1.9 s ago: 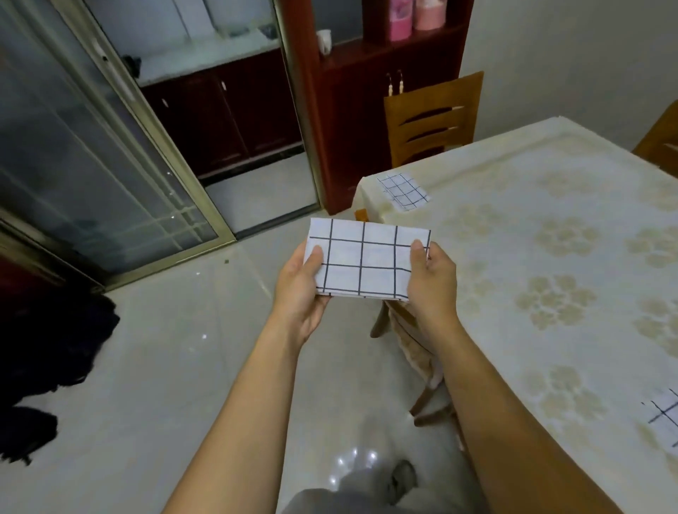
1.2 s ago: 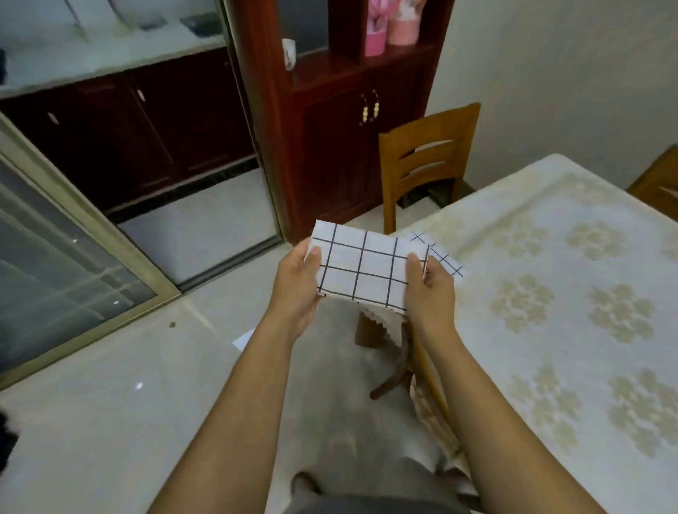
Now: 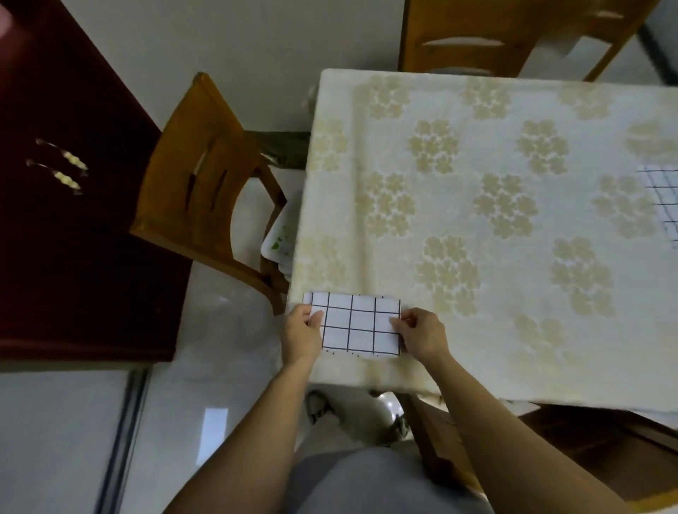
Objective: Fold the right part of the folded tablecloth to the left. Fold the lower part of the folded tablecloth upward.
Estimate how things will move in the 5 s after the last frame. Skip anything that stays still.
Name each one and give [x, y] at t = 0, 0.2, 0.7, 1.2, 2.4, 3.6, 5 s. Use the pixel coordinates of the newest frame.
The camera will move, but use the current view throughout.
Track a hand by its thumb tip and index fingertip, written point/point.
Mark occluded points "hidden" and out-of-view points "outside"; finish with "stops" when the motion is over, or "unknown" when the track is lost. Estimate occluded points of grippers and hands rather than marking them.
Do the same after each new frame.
left hand: [317, 313]/[314, 316] [313, 308]/[312, 311] [309, 309]/[309, 315] [345, 311]/[348, 288] [451, 330]/[444, 300] outside outside
right hand: [392, 320]/[395, 322] [389, 315]/[393, 319] [384, 318]/[392, 319] [354, 317]/[356, 294] [492, 337]/[500, 309] outside outside

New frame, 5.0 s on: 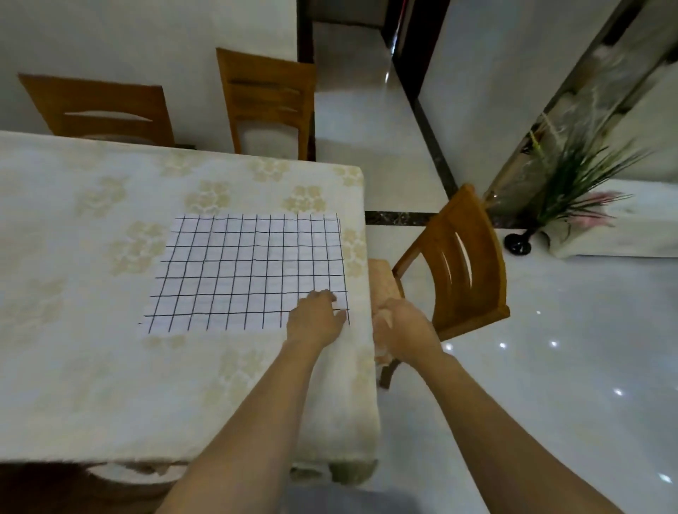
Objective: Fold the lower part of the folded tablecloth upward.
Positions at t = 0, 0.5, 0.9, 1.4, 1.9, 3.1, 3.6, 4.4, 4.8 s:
white grid-pattern cloth: [252, 271] [252, 271] [266, 284] [268, 290] [268, 280] [226, 277] [225, 301] [229, 276] [237, 286]
left hand: [343, 309]/[332, 299] [269, 288]/[253, 284] [254, 285]/[243, 291] [252, 285]/[247, 291] [233, 275]/[239, 278] [191, 283]/[190, 281] [190, 276]/[184, 283] [209, 246]/[204, 255] [224, 244]/[213, 234]
right hand: [380, 316]/[382, 314] [293, 280]/[290, 273] [266, 238]/[265, 225] [253, 217]/[253, 216] [244, 204]/[251, 206] [216, 194]/[200, 176] [223, 268]/[226, 256] [227, 246]/[228, 238] [213, 238]/[211, 233]

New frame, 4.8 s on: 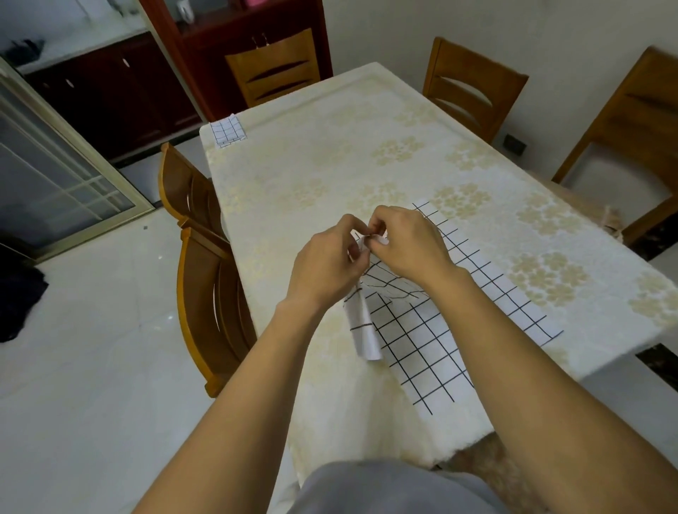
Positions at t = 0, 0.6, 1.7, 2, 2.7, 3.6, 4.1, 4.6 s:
white grid-pattern cloth: [373, 286] [378, 270] [369, 273] [366, 264] [375, 253] [379, 275] [381, 276] [391, 276]
left hand: [366, 249]/[366, 235] [352, 234]/[350, 226] [349, 226]/[349, 237] [348, 238]/[333, 260] [356, 238]/[354, 249] [360, 227]/[358, 228] [368, 231]/[357, 218] [371, 254]/[367, 249]
right hand: [368, 237]/[372, 232] [365, 229]/[360, 227] [362, 228]/[363, 232] [382, 207]/[383, 216] [408, 190]/[408, 184] [367, 236]/[368, 238] [378, 232]/[386, 245] [392, 238]/[405, 253]

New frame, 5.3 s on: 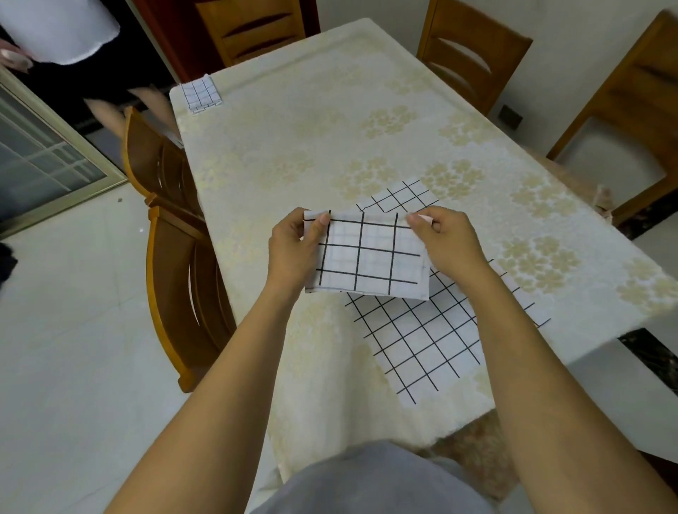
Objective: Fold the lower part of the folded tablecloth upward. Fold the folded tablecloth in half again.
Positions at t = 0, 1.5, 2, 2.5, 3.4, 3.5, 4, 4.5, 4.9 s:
white grid-pattern cloth: [368, 254] [155, 275] [120, 195] [117, 133] [148, 70] [154, 68] [200, 90] [201, 94] [205, 95]
left hand: [325, 214]/[326, 226] [84, 235]/[104, 259] [60, 164]/[76, 173] [75, 98]/[85, 110] [129, 46]/[134, 52] [137, 43]/[141, 50] [187, 71]/[193, 68] [191, 79]/[199, 70] [196, 89]/[212, 81]
right hand: [409, 213]/[405, 224] [175, 254]/[198, 251] [141, 168]/[154, 172] [139, 113]/[143, 124] [163, 60]/[155, 70] [167, 59]/[163, 70] [203, 87]/[210, 90] [206, 95]/[219, 95] [196, 94]/[211, 89]

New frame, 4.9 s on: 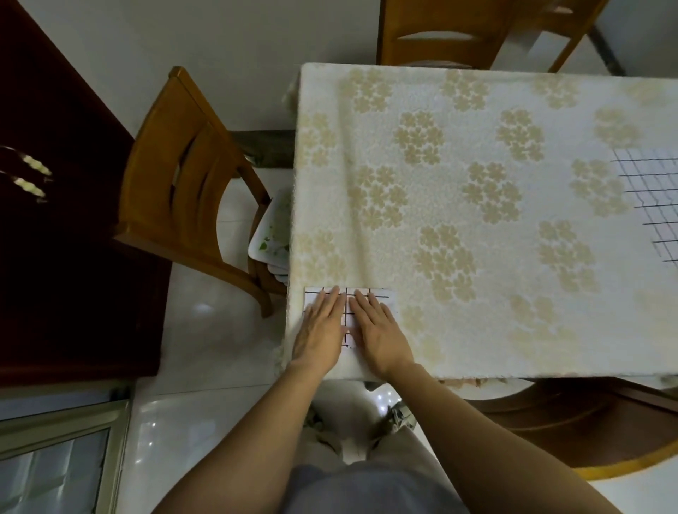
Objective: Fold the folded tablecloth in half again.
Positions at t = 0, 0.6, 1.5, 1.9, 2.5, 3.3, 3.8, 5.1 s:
white grid-pattern cloth: [650, 199] [650, 199] [650, 199] [650, 199] [650, 199] [650, 199] [652, 213] outside
left hand: [345, 322]/[341, 289] [392, 312]/[386, 282] outside outside outside outside outside outside
right hand: [355, 325]/[355, 296] [419, 315]/[431, 288] outside outside outside outside outside outside

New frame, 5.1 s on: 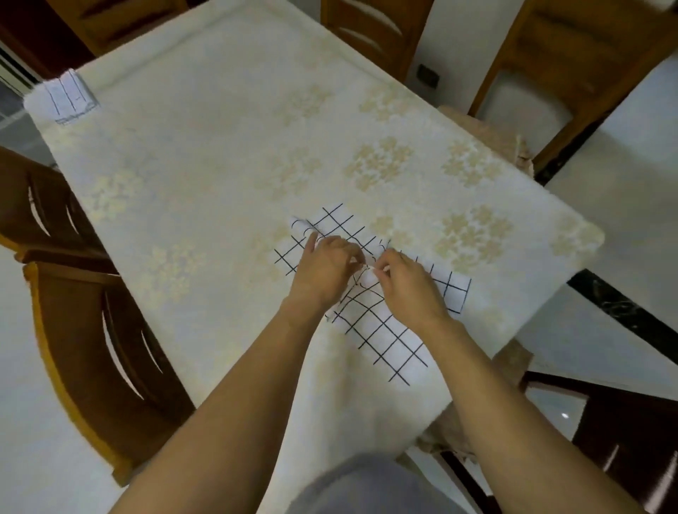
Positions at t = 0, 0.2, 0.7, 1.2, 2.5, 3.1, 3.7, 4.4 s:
white grid-pattern cloth: [366, 295] [354, 300] [325, 313] [291, 306] [296, 291] [298, 293] [284, 271] [274, 269]
left hand: [359, 260]/[360, 260] [339, 263]/[344, 266] [270, 266]/[278, 271] [263, 259]/[266, 257] [258, 255]/[257, 239] [250, 239]/[259, 244] [187, 221]/[205, 241] [187, 217]/[181, 195]
right hand: [378, 268]/[379, 268] [368, 282]/[375, 273] [328, 292]/[338, 286] [272, 290]/[289, 298] [277, 259]/[257, 255] [281, 242]/[271, 256] [279, 230]/[314, 260] [293, 231]/[314, 259]

